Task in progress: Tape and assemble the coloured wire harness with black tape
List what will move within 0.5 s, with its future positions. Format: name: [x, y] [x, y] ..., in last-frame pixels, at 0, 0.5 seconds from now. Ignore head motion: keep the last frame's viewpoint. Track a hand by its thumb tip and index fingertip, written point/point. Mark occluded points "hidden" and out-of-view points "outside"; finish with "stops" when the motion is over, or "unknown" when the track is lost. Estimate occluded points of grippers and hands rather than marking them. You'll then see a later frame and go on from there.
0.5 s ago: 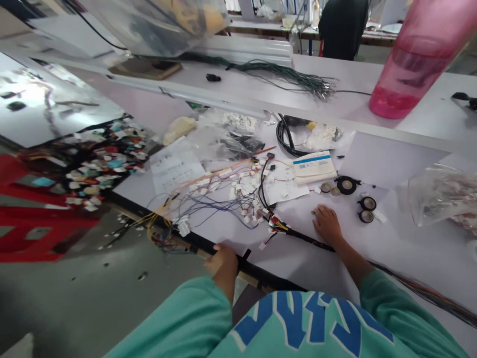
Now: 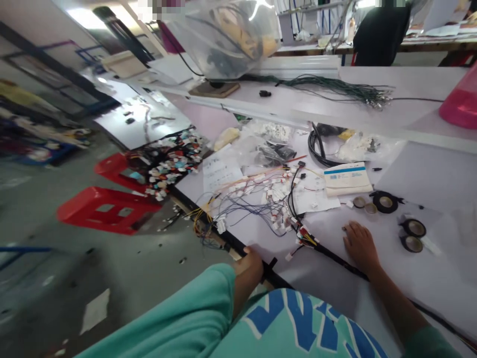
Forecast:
right hand: [346, 237]/[343, 227] [360, 241]/[361, 227]

